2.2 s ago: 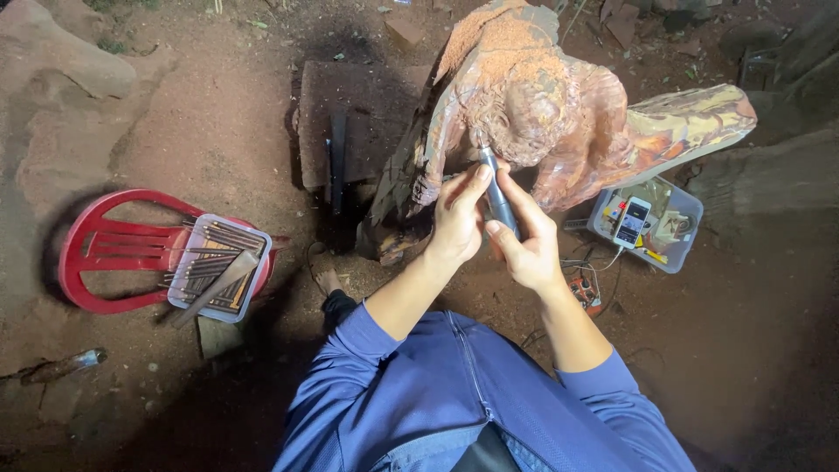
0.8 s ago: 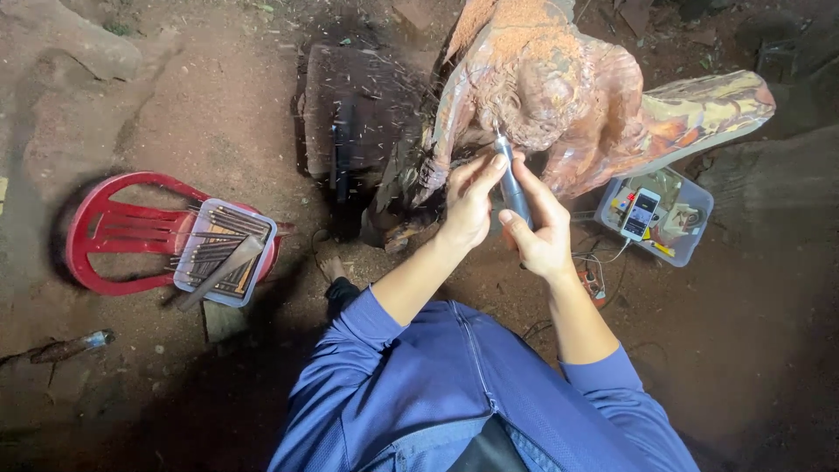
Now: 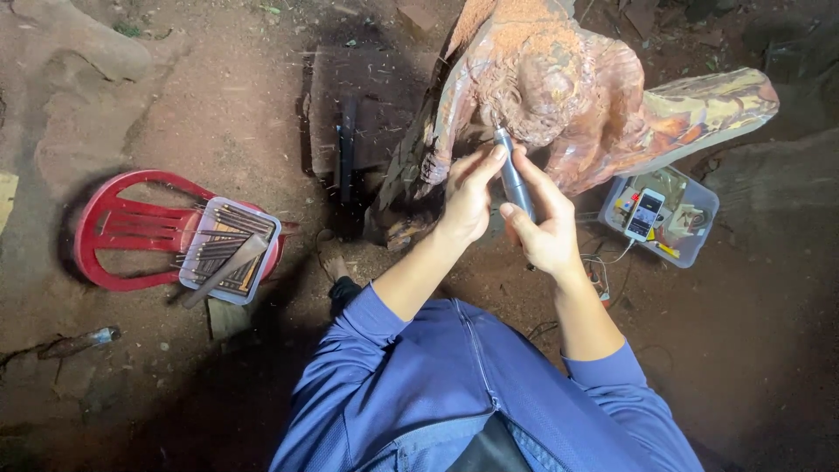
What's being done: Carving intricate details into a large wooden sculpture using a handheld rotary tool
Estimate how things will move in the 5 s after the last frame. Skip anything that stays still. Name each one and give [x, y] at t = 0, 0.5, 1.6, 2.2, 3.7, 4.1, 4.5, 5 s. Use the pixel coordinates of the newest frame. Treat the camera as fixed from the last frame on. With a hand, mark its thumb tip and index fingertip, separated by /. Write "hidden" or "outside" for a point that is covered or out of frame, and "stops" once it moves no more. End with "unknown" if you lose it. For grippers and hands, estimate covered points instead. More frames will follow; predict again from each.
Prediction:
left hand: [512, 149]/[519, 151] [515, 153]/[525, 160] [513, 154]/[520, 168] [509, 151]/[518, 156] [524, 165]/[532, 171] [527, 164]/[536, 172] [527, 164]/[533, 174] [521, 166]/[525, 179]
right hand: [506, 205]/[515, 156] [506, 203]/[522, 160] [489, 202]/[517, 163] [488, 211]/[514, 170] [503, 207]/[523, 165] [506, 206]/[527, 164] [504, 205]/[525, 164] [486, 220]/[510, 180]

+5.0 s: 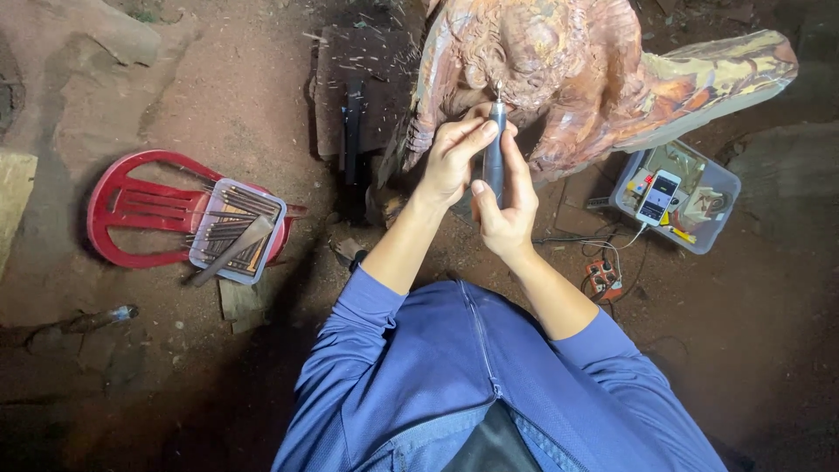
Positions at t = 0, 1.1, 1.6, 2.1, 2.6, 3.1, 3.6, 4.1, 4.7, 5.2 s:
dark handheld rotary carving tool: [493, 161] [504, 161] [506, 162] [501, 163] [499, 163] [497, 160] [498, 161] [498, 163] [498, 165] [510, 163]
left hand: [503, 128]/[508, 141] [502, 130]/[518, 132] [503, 130]/[519, 129] [506, 128]/[516, 139] [505, 126]/[505, 149] [508, 125]/[508, 146] [508, 128]/[512, 145] [508, 128]/[515, 140] [506, 131]/[510, 147] [509, 133]/[522, 126]
right hand: [474, 190]/[497, 147] [490, 179]/[514, 136] [493, 178]/[515, 136] [488, 184]/[515, 142] [483, 179]/[513, 135] [484, 178]/[517, 136] [481, 178]/[516, 136] [483, 179]/[519, 137] [482, 181]/[517, 138] [496, 179]/[523, 138]

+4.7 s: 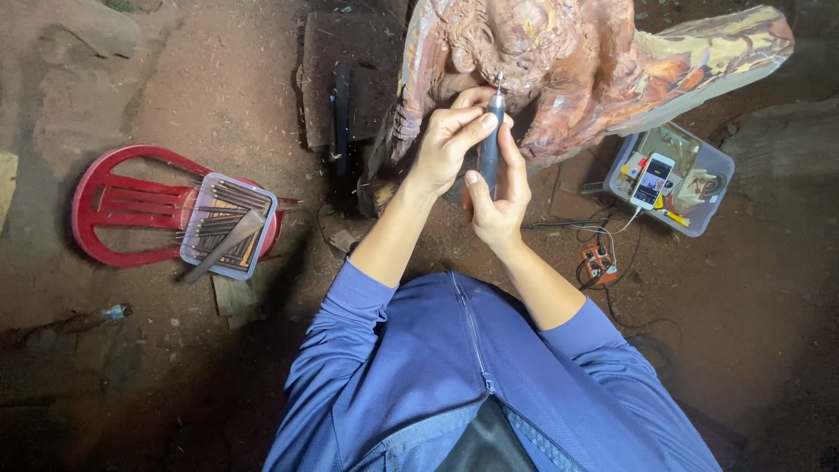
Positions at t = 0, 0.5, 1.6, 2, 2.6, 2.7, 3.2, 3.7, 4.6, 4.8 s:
dark handheld rotary carving tool: [489, 153] [502, 151] [511, 145] [504, 145] [493, 144] [492, 143] [491, 140] [489, 139] [512, 154] [518, 155]
left hand: [497, 118]/[501, 134] [500, 120]/[513, 112] [502, 116]/[514, 111] [499, 111]/[508, 120] [491, 108]/[499, 123] [490, 106]/[497, 123] [487, 101]/[495, 114] [484, 99]/[494, 111] [501, 122]/[515, 117] [508, 127]/[519, 122]
right hand: [473, 170]/[508, 126] [487, 168]/[514, 125] [500, 159]/[513, 111] [494, 162]/[510, 113] [484, 158]/[503, 112] [482, 158]/[500, 111] [485, 156]/[502, 110] [483, 159]/[498, 110] [498, 170]/[515, 123] [505, 173]/[520, 126]

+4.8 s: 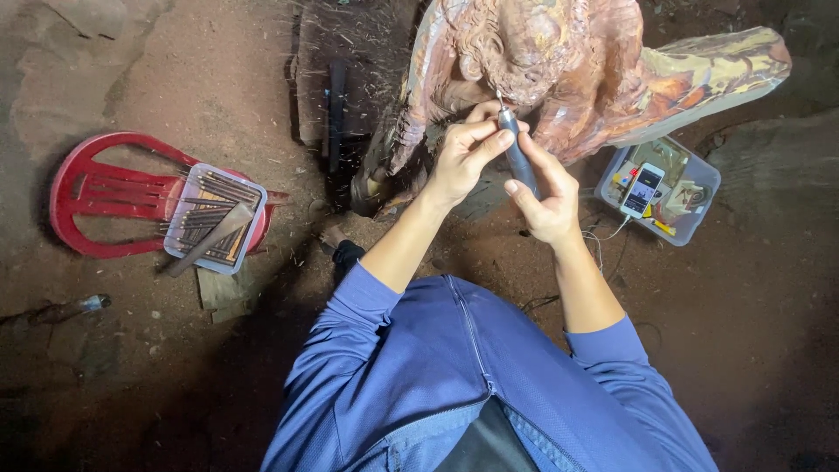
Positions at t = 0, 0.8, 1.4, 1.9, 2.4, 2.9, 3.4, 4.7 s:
dark handheld rotary carving tool: [520, 165] [518, 158] [530, 174] [539, 171] [542, 184] [535, 208] [603, 202] [571, 173]
left hand: [512, 137]/[524, 132] [509, 124]/[518, 137] [520, 142]/[537, 136] [530, 133]/[534, 147] [524, 148]/[547, 130] [519, 160]/[541, 152] [571, 158]/[594, 144] [533, 120]/[544, 122]
right hand: [507, 182]/[524, 136] [503, 172]/[515, 128] [519, 190]/[529, 146] [527, 185]/[530, 134] [530, 204]/[530, 153] [526, 234]/[523, 165] [592, 221]/[571, 178] [536, 178]/[529, 149]

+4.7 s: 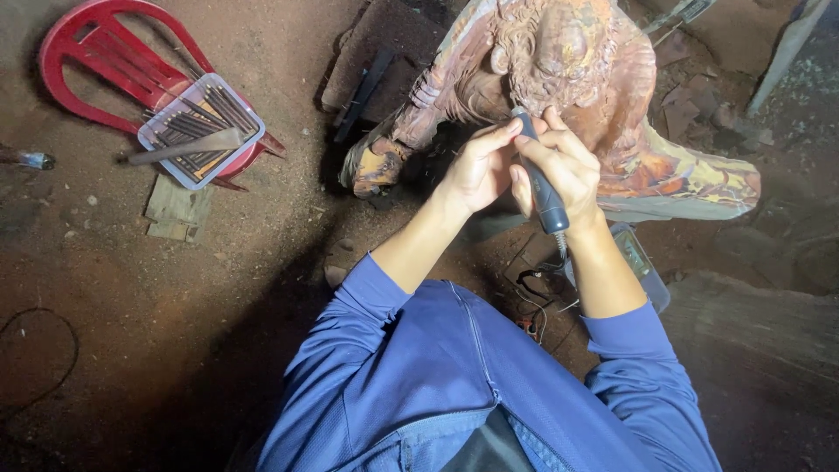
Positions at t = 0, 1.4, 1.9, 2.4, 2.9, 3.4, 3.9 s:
dark handheld rotary carving tool: [541, 180] [549, 177] [552, 180] [564, 179] [584, 186] [534, 185] [542, 187]
left hand: [527, 118]/[536, 125] [529, 122]/[540, 122] [528, 125]/[541, 124] [538, 125]/[549, 123] [559, 140]/[570, 135] [524, 125]/[545, 130] [531, 128]/[547, 130]
right hand: [510, 169]/[514, 142] [521, 172]/[525, 140] [525, 178]/[529, 146] [540, 176]/[542, 142] [562, 187]/[564, 149] [506, 182]/[517, 153] [515, 186]/[524, 155]

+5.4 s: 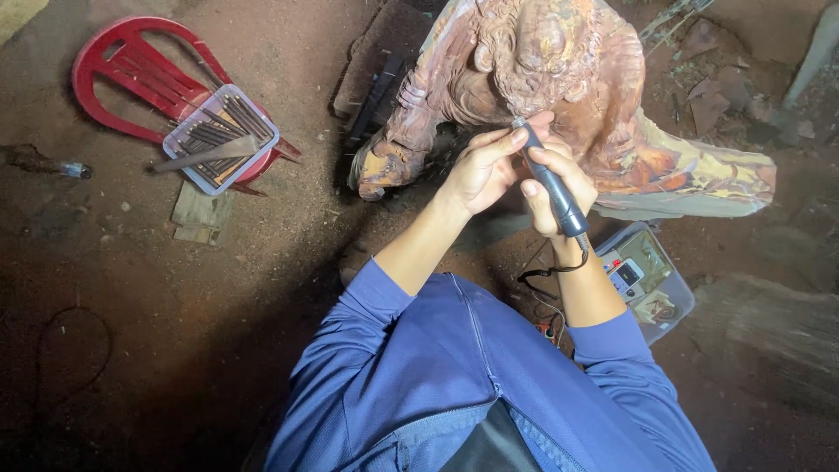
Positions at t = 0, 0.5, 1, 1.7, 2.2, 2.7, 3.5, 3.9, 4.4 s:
dark handheld rotary carving tool: [552, 182] [547, 185] [553, 182] [559, 214] [537, 170] [545, 172] [575, 165] [584, 167] [556, 194]
left hand: [526, 128]/[542, 125] [524, 130]/[542, 130] [527, 130]/[544, 128] [546, 182]/[558, 170] [523, 137]/[537, 128] [532, 144]/[545, 133] [554, 139]/[563, 126] [553, 142]/[560, 129] [565, 153]/[567, 154]
right hand: [525, 180]/[532, 149] [518, 185]/[526, 153] [525, 183]/[534, 149] [560, 244]/[560, 187] [532, 193]/[540, 148] [539, 194]/[549, 153] [570, 185]/[571, 145] [576, 181]/[568, 143] [543, 215]/[578, 161]

